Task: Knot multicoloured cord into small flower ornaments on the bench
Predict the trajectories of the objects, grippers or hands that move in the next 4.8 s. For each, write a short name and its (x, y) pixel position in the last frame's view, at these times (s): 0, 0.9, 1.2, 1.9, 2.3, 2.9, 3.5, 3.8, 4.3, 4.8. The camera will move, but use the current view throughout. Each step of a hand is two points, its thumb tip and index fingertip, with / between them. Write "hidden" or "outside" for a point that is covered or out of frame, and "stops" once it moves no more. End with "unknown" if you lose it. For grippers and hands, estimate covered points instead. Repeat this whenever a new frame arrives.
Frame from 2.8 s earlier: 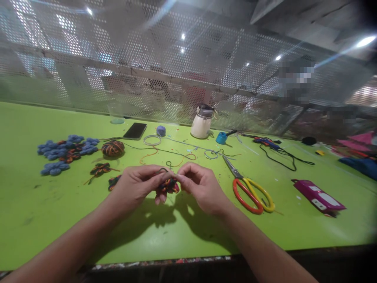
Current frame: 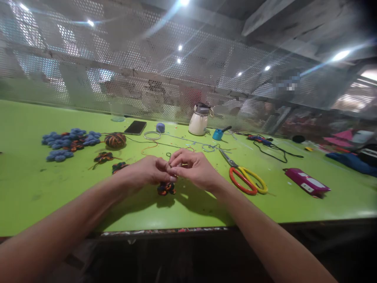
multicoloured cord flower ornament: (166, 188) (171, 179) (171, 177) (171, 175) (171, 171) (170, 172) (170, 165) (171, 164) (173, 159) (170, 160)
left hand: (179, 181)/(175, 179) (179, 171)/(173, 170) (175, 170)/(171, 168) (173, 172)/(169, 167) (172, 166)/(171, 164) (167, 165)/(173, 170) (170, 163)/(170, 159) (174, 161)/(171, 153) (169, 158)/(165, 152) (166, 157)/(164, 149)
right hand: (169, 170)/(172, 172) (175, 165)/(170, 167) (175, 166)/(176, 169) (174, 170)/(173, 171) (175, 171)/(172, 169) (173, 172)/(173, 169) (171, 166)/(173, 166) (170, 164)/(175, 164) (183, 165)/(188, 168) (181, 169)/(183, 174)

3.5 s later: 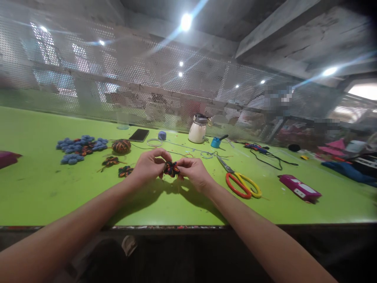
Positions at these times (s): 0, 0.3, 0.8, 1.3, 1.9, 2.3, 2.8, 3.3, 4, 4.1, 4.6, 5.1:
left hand: (171, 167)/(171, 163) (174, 164)/(172, 158) (171, 161)/(167, 156) (168, 161)/(166, 154) (172, 165)/(175, 156) (173, 161)/(174, 157) (173, 161)/(173, 159) (176, 162)/(173, 162) (173, 163)/(173, 162) (174, 163)/(173, 163) (174, 167)/(173, 166) (171, 167)/(172, 161)
right hand: (172, 168)/(173, 169) (171, 167)/(175, 167) (182, 168)/(187, 171) (181, 172)/(182, 176) (180, 168)/(178, 166) (173, 166)/(173, 155) (177, 166)/(173, 157) (176, 167)/(174, 162) (175, 169)/(174, 159) (174, 168)/(175, 162) (175, 167)/(174, 165) (174, 164)/(173, 160)

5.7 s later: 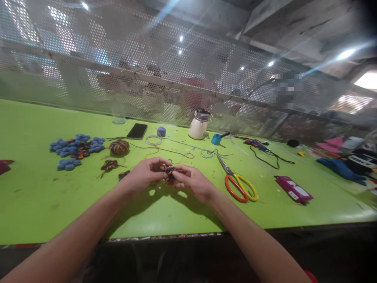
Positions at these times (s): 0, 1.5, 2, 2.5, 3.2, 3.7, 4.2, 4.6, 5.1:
multicoloured cord flower ornament: (170, 175) (173, 171) (169, 169) (170, 170) (171, 173) (172, 175) (174, 173) (169, 168) (167, 175)
left hand: (172, 175)/(172, 166) (171, 174)/(171, 164) (171, 170)/(173, 160) (171, 171)/(168, 173) (174, 170)/(169, 171) (173, 167)/(170, 170) (175, 167)/(174, 165) (174, 171)/(172, 162) (168, 177)/(175, 163)
right hand: (174, 175)/(171, 172) (177, 159)/(174, 166) (170, 168)/(172, 172) (175, 166)/(171, 171) (176, 171)/(173, 168) (175, 170)/(175, 171) (178, 170)/(179, 172) (176, 171)/(177, 172) (173, 178)/(175, 179)

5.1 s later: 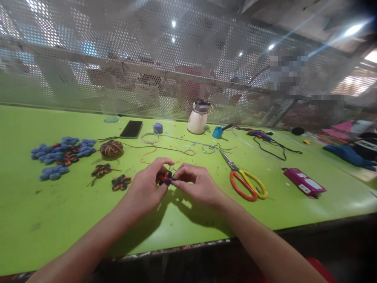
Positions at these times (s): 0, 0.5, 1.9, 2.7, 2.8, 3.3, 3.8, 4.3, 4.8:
multicoloured cord flower ornament: (166, 179) (166, 180) (165, 181) (171, 179) (171, 180) (169, 185) (172, 188) (174, 189) (169, 187)
left hand: (167, 181)/(173, 165) (167, 184)/(174, 175) (168, 183)/(173, 177) (172, 181)/(175, 181) (171, 182)/(176, 183) (172, 182)/(171, 184) (174, 185)/(172, 185) (173, 188)/(173, 188) (168, 189)/(172, 188)
right hand: (172, 183)/(175, 183) (173, 182)/(177, 185) (172, 183)/(177, 187) (178, 179)/(179, 179) (179, 177)/(178, 175) (172, 187)/(176, 186) (179, 187)/(181, 189) (174, 185)/(177, 183) (171, 192)/(177, 189)

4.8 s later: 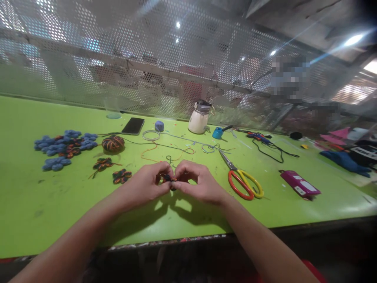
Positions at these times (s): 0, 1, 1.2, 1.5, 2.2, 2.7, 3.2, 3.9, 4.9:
multicoloured cord flower ornament: (169, 181) (173, 178) (170, 177) (171, 180) (171, 183) (174, 173) (170, 172) (172, 178) (171, 186)
left hand: (168, 183)/(171, 182) (175, 178)/(172, 181) (174, 175)/(173, 179) (175, 177)/(171, 183) (177, 178)/(172, 176) (175, 175)/(175, 168) (170, 173)/(171, 171) (172, 179)/(172, 184) (173, 184)/(173, 190)
right hand: (172, 185)/(177, 183) (178, 173)/(182, 180) (176, 173)/(179, 180) (177, 178)/(179, 183) (175, 178)/(177, 182) (179, 173)/(182, 176) (173, 173)/(176, 175) (177, 172)/(180, 177) (176, 184)/(178, 187)

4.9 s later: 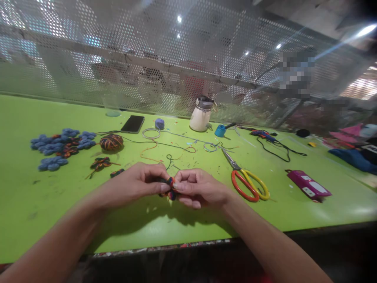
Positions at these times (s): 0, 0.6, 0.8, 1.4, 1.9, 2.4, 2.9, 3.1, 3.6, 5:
left hand: (171, 187)/(172, 193) (170, 184)/(169, 190) (169, 185)/(169, 189) (168, 184)/(168, 186) (172, 184)/(172, 186) (169, 184)/(169, 187) (166, 183)/(165, 186) (168, 184)/(168, 188) (172, 185)/(170, 189) (175, 185)/(174, 188)
right hand: (175, 187)/(177, 190) (174, 177)/(178, 179) (171, 182)/(175, 181) (169, 188)/(176, 186) (174, 178)/(179, 182) (171, 182)/(177, 187) (167, 180)/(174, 186) (167, 180)/(174, 188) (172, 179)/(181, 187) (173, 179)/(179, 184)

